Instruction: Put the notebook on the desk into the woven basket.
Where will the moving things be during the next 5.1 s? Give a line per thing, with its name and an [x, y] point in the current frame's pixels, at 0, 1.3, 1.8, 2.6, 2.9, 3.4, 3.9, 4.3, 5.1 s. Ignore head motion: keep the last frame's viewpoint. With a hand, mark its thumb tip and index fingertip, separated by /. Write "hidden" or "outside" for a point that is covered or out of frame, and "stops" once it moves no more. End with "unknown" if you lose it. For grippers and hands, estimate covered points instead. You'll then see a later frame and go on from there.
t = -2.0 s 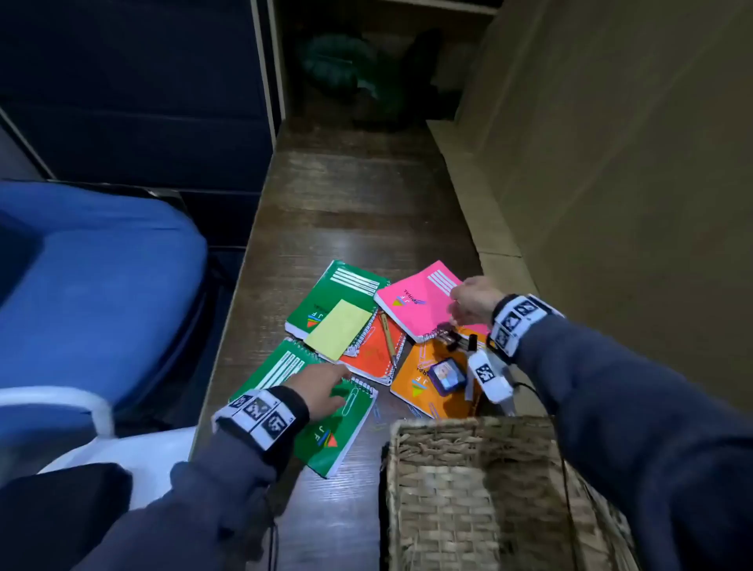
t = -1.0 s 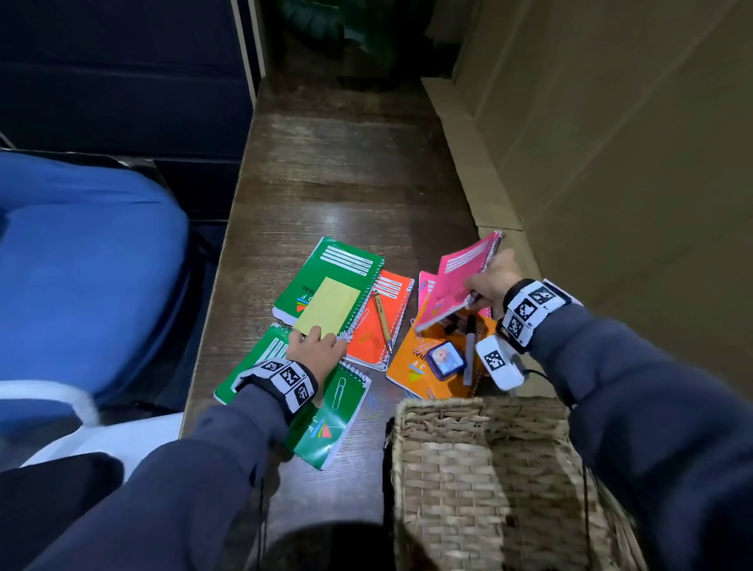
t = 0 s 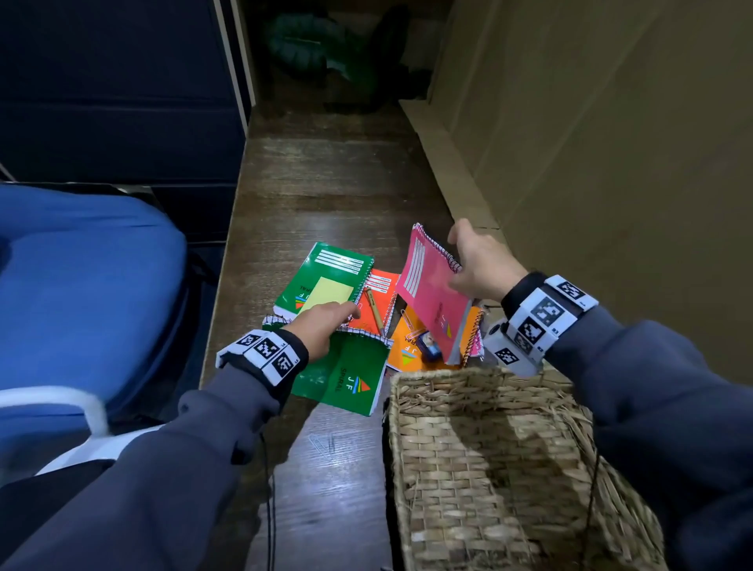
pink spiral notebook: [433, 291] outside stops
green spiral notebook: [335, 367] [440, 377] [479, 413] [529, 458] stops
red-orange spiral notebook: [374, 301] [374, 301] [374, 301] [374, 301] [374, 301] [374, 301] [382, 287] [405, 248] [504, 235]
green spiral notebook: [326, 279] [326, 279] [326, 279] [326, 279] [326, 279] [322, 278] [318, 285] [319, 264] [377, 241]
left hand: [316, 331]/[357, 314] [392, 393]/[411, 377] unknown
right hand: [457, 275]/[454, 246] [548, 398]/[513, 385] [630, 427]/[614, 424] [489, 277]/[482, 284] [410, 269]/[409, 278] [382, 298]/[390, 292] [392, 294]/[394, 291] [405, 248]/[409, 250] [522, 217]/[509, 205]

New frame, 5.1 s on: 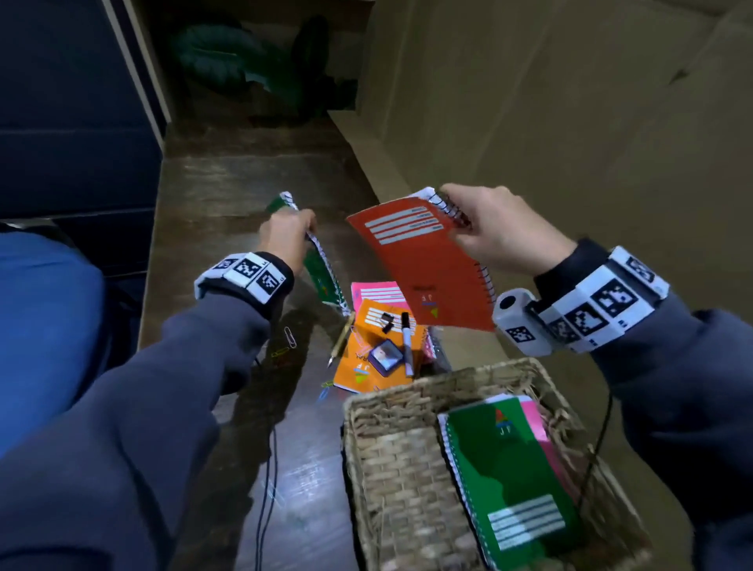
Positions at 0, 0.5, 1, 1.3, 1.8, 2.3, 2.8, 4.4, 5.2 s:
red-orange spiral notebook: [426, 259] [521, 449] [525, 527] [495, 544] stops
green spiral notebook: [315, 259] [324, 258] [394, 311] [518, 377] [505, 460] [507, 466] stops
pink spiral notebook: [379, 295] [379, 295] [379, 295] [379, 295] [379, 295] [379, 295] [379, 295] [406, 306] [462, 303]
orange spiral notebook: [379, 347] [379, 347] [379, 347] [379, 347] [379, 347] [379, 347] [384, 325] [293, 271] [282, 374]
left hand: [310, 242]/[312, 229] [305, 230]/[282, 227] [351, 326]/[359, 338] [477, 422]/[495, 404] [473, 479]/[466, 472] [384, 333]/[403, 329] [419, 360]/[432, 347] [226, 288]/[215, 280] [250, 397]/[233, 402]
right hand: [451, 229]/[437, 217] [476, 473]/[473, 463] [484, 484]/[469, 474] [587, 335]/[535, 370] [535, 448]/[534, 413] [524, 400]/[543, 399] [484, 343]/[493, 347] [428, 304]/[431, 296] [504, 264]/[483, 268]

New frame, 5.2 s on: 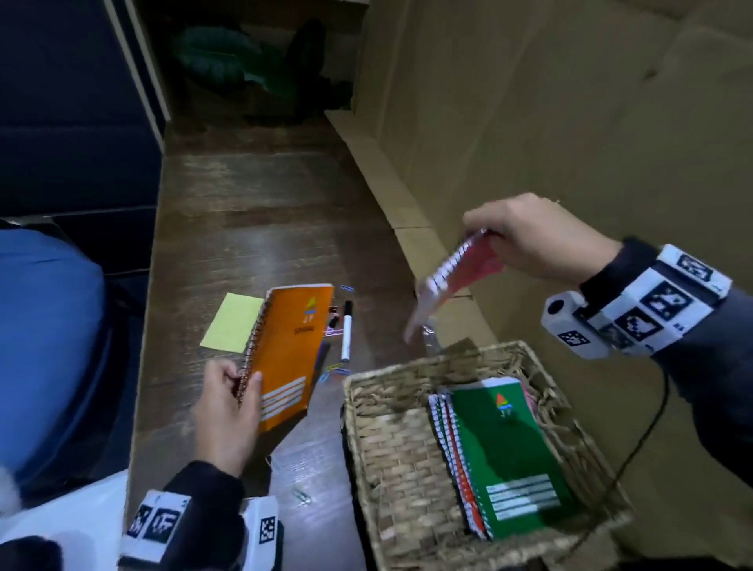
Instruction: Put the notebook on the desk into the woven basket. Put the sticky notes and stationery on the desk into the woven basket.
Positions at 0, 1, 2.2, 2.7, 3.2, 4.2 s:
pink spiral notebook: [453, 277] [532, 508] hidden hidden hidden hidden
orange spiral notebook: [286, 353] [509, 397] [503, 448] stops
yellow sticky note pad: [233, 323] [233, 323] [233, 323] [241, 316] [239, 323] [352, 370]
small blue box with picture: [306, 346] [306, 346] [306, 346] [305, 352] [374, 325] [412, 427]
left hand: [257, 371]/[241, 376] [463, 390]/[485, 356] [330, 351]/[330, 359] [241, 330]/[220, 322] [263, 339]/[210, 334] [345, 362]/[347, 339]
right hand: [492, 244]/[473, 248] [600, 386]/[576, 358] [324, 316]/[303, 307] [325, 353]/[289, 339] [379, 355]/[362, 312] [425, 417]/[421, 408]

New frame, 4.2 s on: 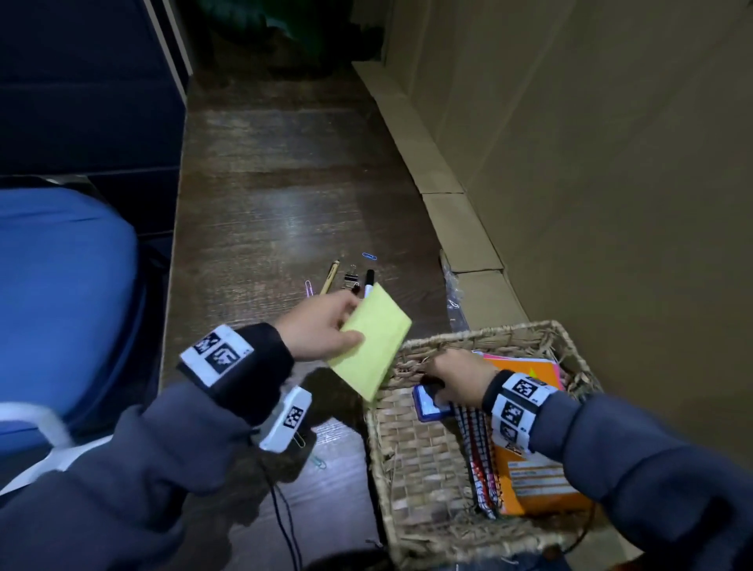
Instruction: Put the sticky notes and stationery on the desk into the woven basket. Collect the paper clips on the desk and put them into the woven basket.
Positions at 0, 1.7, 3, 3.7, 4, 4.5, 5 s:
yellow sticky note pad: [371, 340] [391, 421] stops
wooden pen: [328, 279] [328, 279] [394, 350] [402, 390] [405, 404] [409, 426] [409, 426]
white marker with black cap: [368, 283] [374, 314] [421, 436] stops
left hand: [361, 334]/[364, 310] [303, 301]/[303, 303] [398, 357]/[394, 359] [424, 429]/[415, 422] [412, 420]/[407, 427] [316, 342]/[321, 330] [311, 304]/[318, 299]
right hand: [443, 394]/[439, 384] [372, 297]/[378, 295] [400, 391]/[421, 392] [436, 367]/[454, 376] [442, 381]/[460, 386] [376, 258]/[378, 264] [338, 276]/[352, 269]

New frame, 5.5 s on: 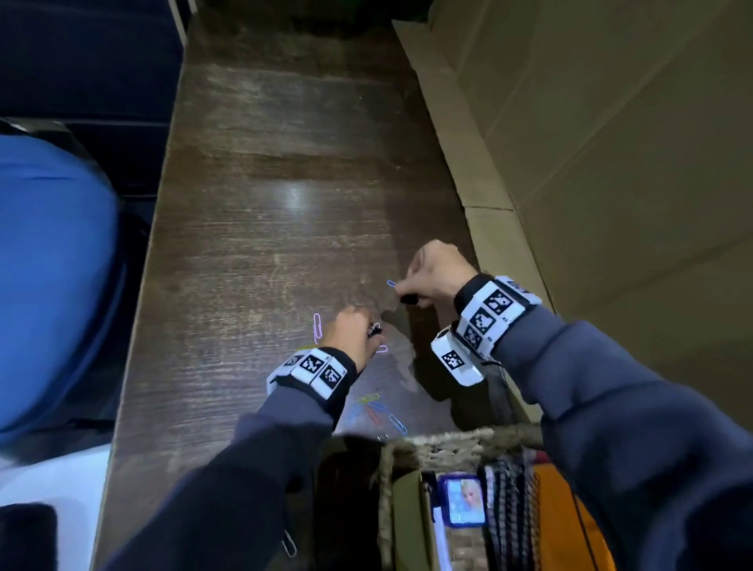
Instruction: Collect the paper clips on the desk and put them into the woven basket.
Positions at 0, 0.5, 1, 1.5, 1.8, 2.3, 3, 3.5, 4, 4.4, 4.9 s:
black binder clip: [409, 298] [460, 472] [458, 543] [459, 548] [460, 551] stops
black binder clip: [375, 331] [374, 321] [440, 426] [456, 487] [464, 518] [476, 564] stops
pink paper clip: hidden hidden [372, 338] [372, 338] [372, 338] [372, 338] [358, 338] [390, 354] [480, 563] hidden hidden
white paper clip: [288, 543] [288, 543] [288, 543] [288, 543] [288, 543] [288, 543] [287, 544] [304, 532] [327, 516] hidden hidden
left hand: [381, 333]/[370, 323] [380, 323]/[374, 315] [435, 441]/[448, 430] outside/[485, 540] [497, 565]/[484, 536] [283, 496]/[293, 505] [265, 530]/[291, 513] [261, 541]/[278, 542] [337, 528]/[325, 503] [483, 562]/[478, 549] [501, 555]/[473, 556]
right hand: [400, 292]/[408, 294] [462, 493]/[466, 483] [474, 553]/[490, 570] [538, 498]/[545, 503] [535, 518]/[544, 520] [420, 333]/[410, 338] [363, 325]/[370, 331] [401, 364]/[403, 357] [476, 536]/[480, 545] [481, 524]/[510, 544] [507, 511]/[519, 534]

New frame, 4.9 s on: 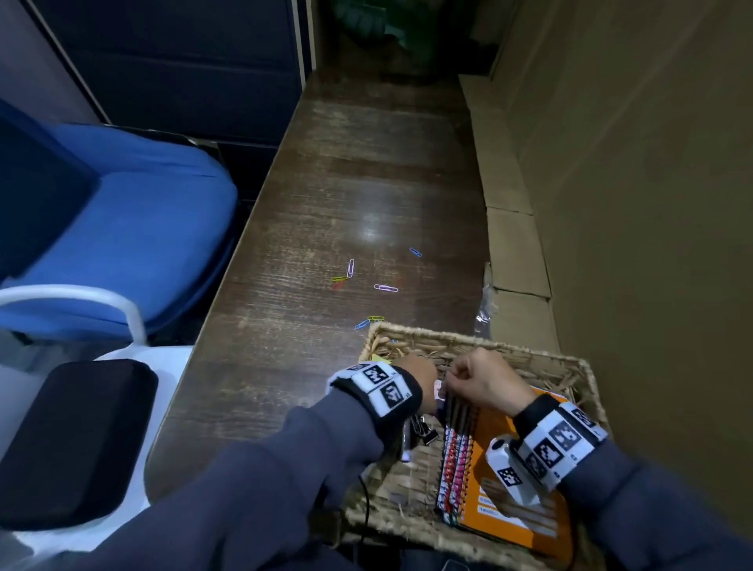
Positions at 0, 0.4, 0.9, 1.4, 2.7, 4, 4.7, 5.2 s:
pink paper clip: [386, 288] [386, 288] [379, 287] [378, 265] hidden hidden hidden hidden
pink paper clip: [351, 268] [351, 268] [351, 268] [351, 268] [351, 268] [351, 268] [363, 267] [407, 286]
left hand: [437, 402]/[418, 401] [335, 295]/[341, 296] [326, 282]/[327, 284] [341, 284]/[329, 290] [364, 272]/[377, 267] [333, 281]/[332, 273] stops
right hand: [450, 379]/[455, 393] [400, 247]/[399, 254] [380, 290]/[385, 281] [383, 259]/[384, 264] [436, 394]/[441, 391] [360, 253]/[362, 254] [356, 259]/[365, 259] [405, 281]/[413, 287]

